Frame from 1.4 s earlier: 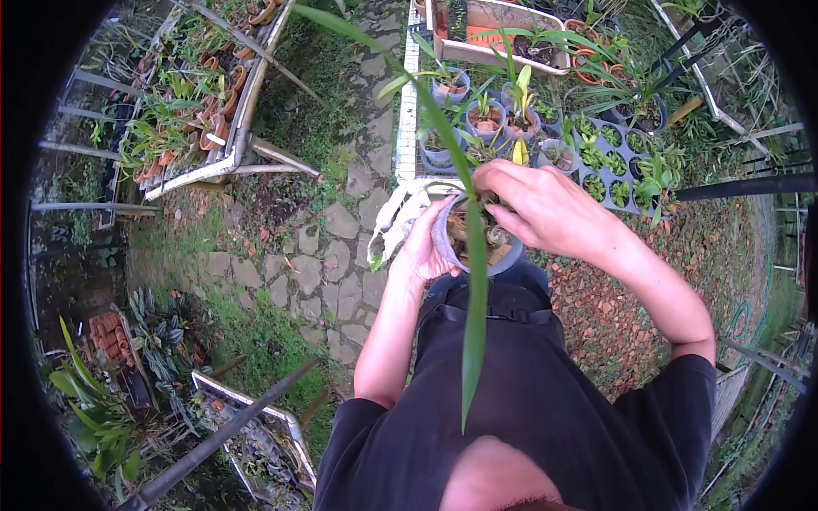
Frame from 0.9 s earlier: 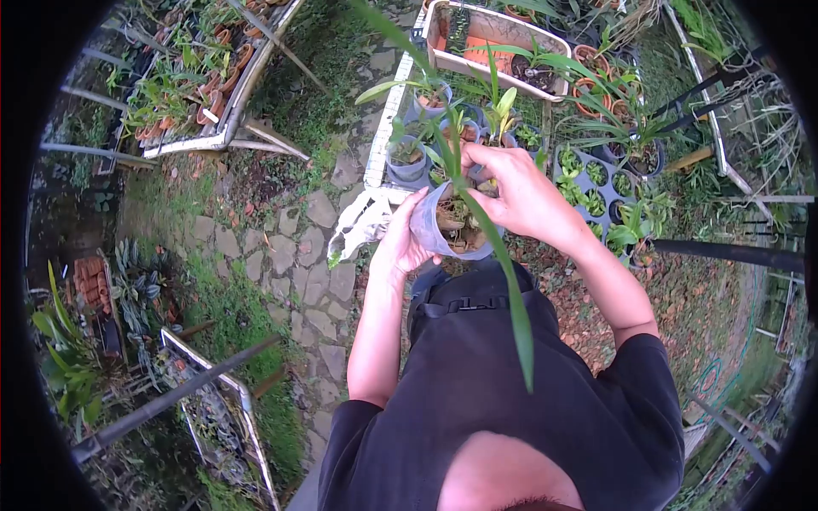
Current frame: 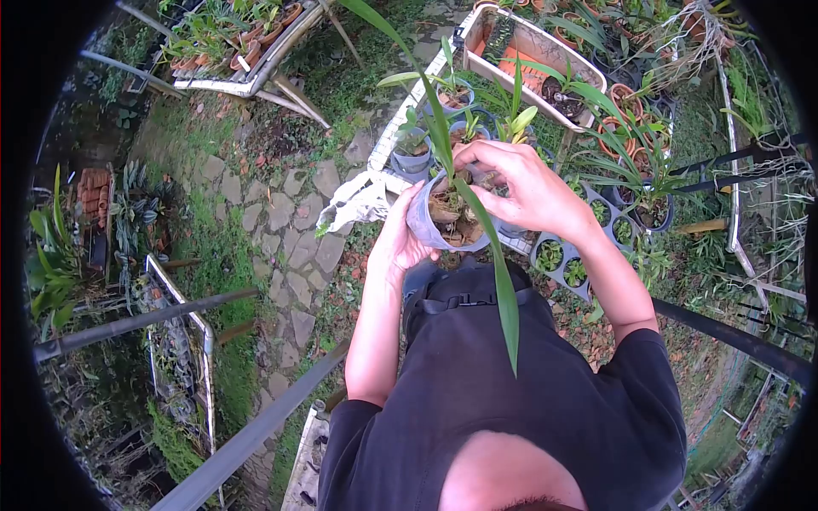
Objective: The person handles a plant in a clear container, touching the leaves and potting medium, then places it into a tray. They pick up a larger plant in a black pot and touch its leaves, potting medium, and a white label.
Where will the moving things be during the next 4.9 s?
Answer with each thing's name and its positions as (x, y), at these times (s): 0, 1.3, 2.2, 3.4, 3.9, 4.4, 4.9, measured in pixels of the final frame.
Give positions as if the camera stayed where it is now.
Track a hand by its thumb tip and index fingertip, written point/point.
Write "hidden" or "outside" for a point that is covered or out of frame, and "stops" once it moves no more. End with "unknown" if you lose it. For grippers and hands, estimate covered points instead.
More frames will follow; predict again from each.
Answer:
plant in clear plastic pot: (451, 213) (450, 224) (445, 220) (437, 210) (414, 201) (380, 199) (343, 189)
left hand: (413, 179)/(449, 189) (406, 189)/(441, 201) (400, 186)/(434, 197) (389, 177)/(425, 190) (367, 170)/(406, 187) (331, 170)/(367, 179) (303, 177)/(343, 172)
right hand: (473, 190)/(462, 166) (468, 204)/(472, 179) (468, 203)/(466, 181) (460, 191)/(454, 177) (429, 180)/(421, 167) (397, 181)/(384, 168) (374, 230)/(387, 217)

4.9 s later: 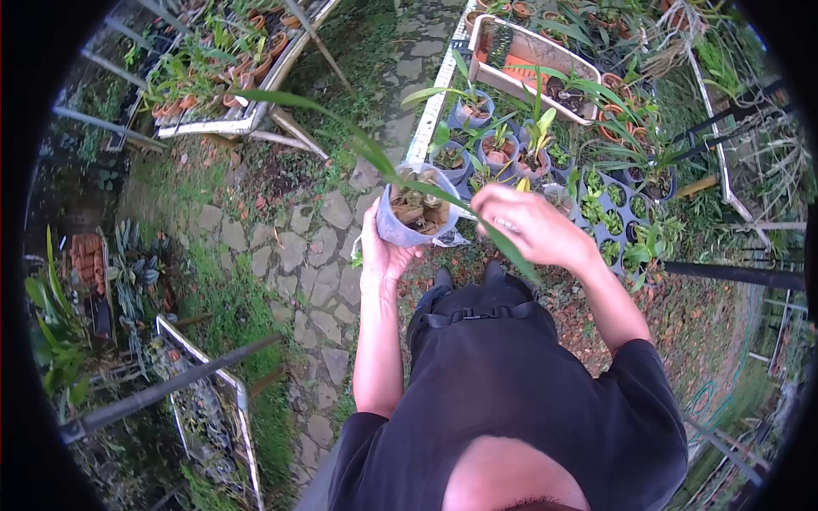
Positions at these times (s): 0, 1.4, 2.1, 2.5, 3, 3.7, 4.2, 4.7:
plant in clear plastic pot: (417, 207) (564, 43) (507, 50) (514, 73) (508, 104) (506, 120) (505, 125) (500, 131)
left hand: (372, 200)/(412, 190) (459, 83)/(478, 93) (416, 168)/(407, 171) (427, 179)/(418, 180) (429, 179)/(421, 186) (431, 180)/(422, 191) (431, 190)/(419, 194) (437, 197)/(428, 203)
right hand: (483, 239)/(490, 225) (568, 50)/(576, 36) (504, 57)/(506, 36) (513, 80)/(506, 58) (511, 111)/(496, 93) (511, 129)/(498, 113) (512, 124)/(497, 117) (507, 124)/(500, 123)

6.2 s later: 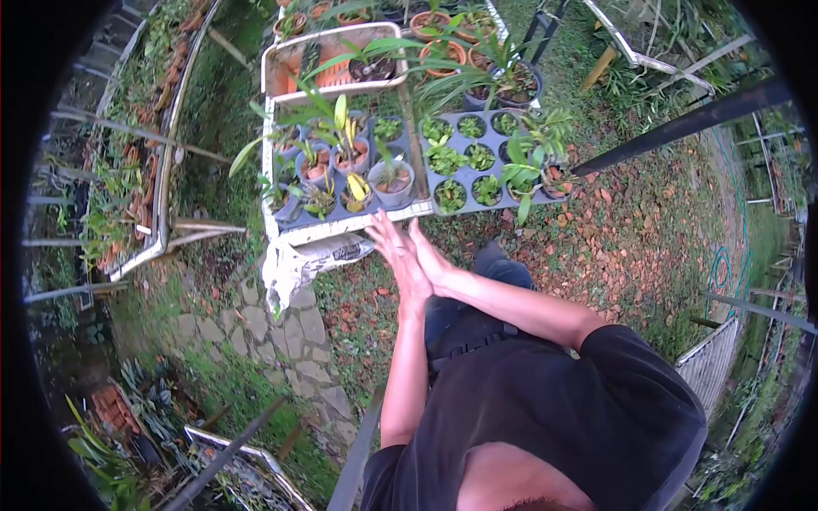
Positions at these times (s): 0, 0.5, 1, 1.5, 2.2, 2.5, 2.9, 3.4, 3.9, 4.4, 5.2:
long-leaved plant in black pot: (516, 86) (516, 86) (516, 86) (516, 86) (516, 86) (512, 86) (525, 82) (573, 96) (586, 147) (561, 180) (561, 182)
left hand: (396, 248)/(377, 212) (467, 219)/(460, 182) (507, 162)/(484, 138) (485, 155)/(498, 186) (517, 190)/(522, 193) (544, 200)/(545, 204) (555, 177)/(552, 180) (558, 155)/(548, 155) (565, 165)/(540, 156) (550, 205)/(516, 199) (552, 209)/(521, 201)
right hand: (413, 231)/(379, 215) (502, 184)/(465, 161) (590, 152)/(527, 149) (598, 149)/(581, 158) (536, 86)/(538, 92) (523, 82)/(522, 84) (540, 78)/(536, 82) (590, 96)/(581, 103) (609, 149)/(595, 135) (585, 166)/(581, 157) (624, 141)/(623, 144)

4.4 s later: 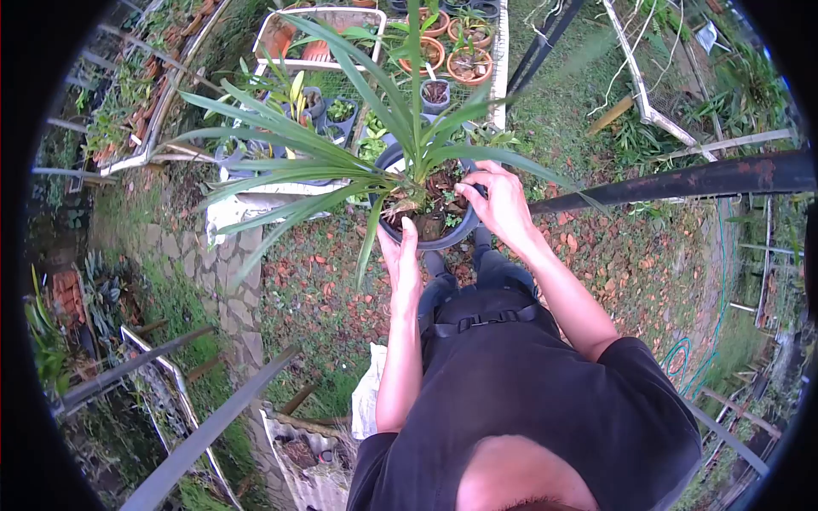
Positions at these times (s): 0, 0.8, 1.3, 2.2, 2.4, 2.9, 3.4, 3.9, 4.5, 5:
long-leaved plant in black pot: (427, 197) (425, 199) (480, 203) (515, 242) (524, 245) (522, 246) (484, 229) (467, 206) (458, 196) (464, 197)
left hand: (401, 219)/(383, 204) (399, 224)/(387, 208) (459, 220)/(425, 202) (501, 272)/(469, 263) (516, 274)/(476, 263) (521, 272)/(466, 268) (467, 257)/(442, 246) (445, 230)/(419, 217) (434, 218)/(414, 207) (436, 219)/(419, 207)
right hand: (462, 190)/(466, 179) (528, 173)/(527, 177) (509, 210)/(517, 197) (570, 225)/(569, 221) (580, 248)/(579, 238) (549, 260)/(552, 255) (545, 222)/(547, 219) (515, 192)/(519, 183) (500, 186)/(503, 178) (486, 213)/(489, 208)

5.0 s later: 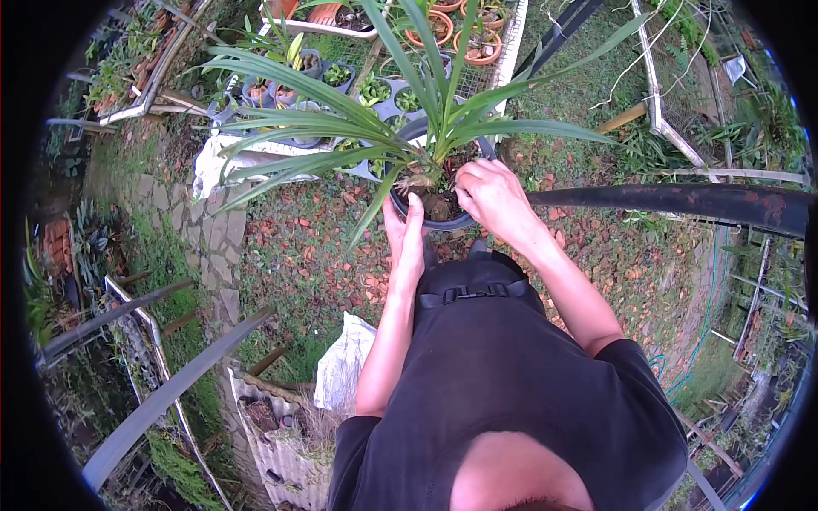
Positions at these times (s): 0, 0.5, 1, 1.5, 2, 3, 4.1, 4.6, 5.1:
right hand: (462, 195)/(466, 190) (519, 172)/(521, 170) (474, 211)/(484, 211) (520, 184)/(523, 176) (463, 205)/(465, 194) (485, 168)/(484, 162) (482, 195)/(482, 181) (502, 171)/(504, 167) (485, 198)/(486, 188)

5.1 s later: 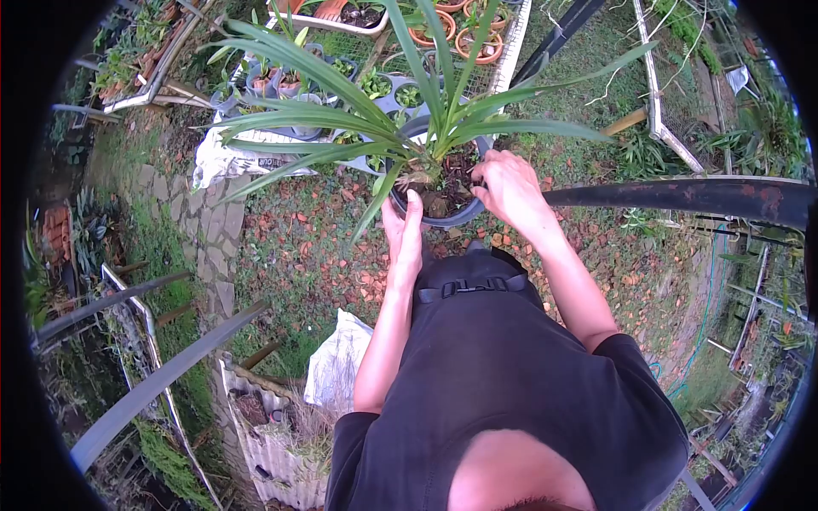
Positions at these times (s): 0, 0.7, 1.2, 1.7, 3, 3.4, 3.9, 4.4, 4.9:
right hand: (481, 189)/(482, 179) (444, 192)/(444, 180) (450, 179)/(454, 173) (501, 165)/(504, 162) (535, 156)/(539, 155) (482, 177)/(486, 169) (468, 187)/(469, 181) (494, 174)/(494, 168) (459, 200)/(459, 198)

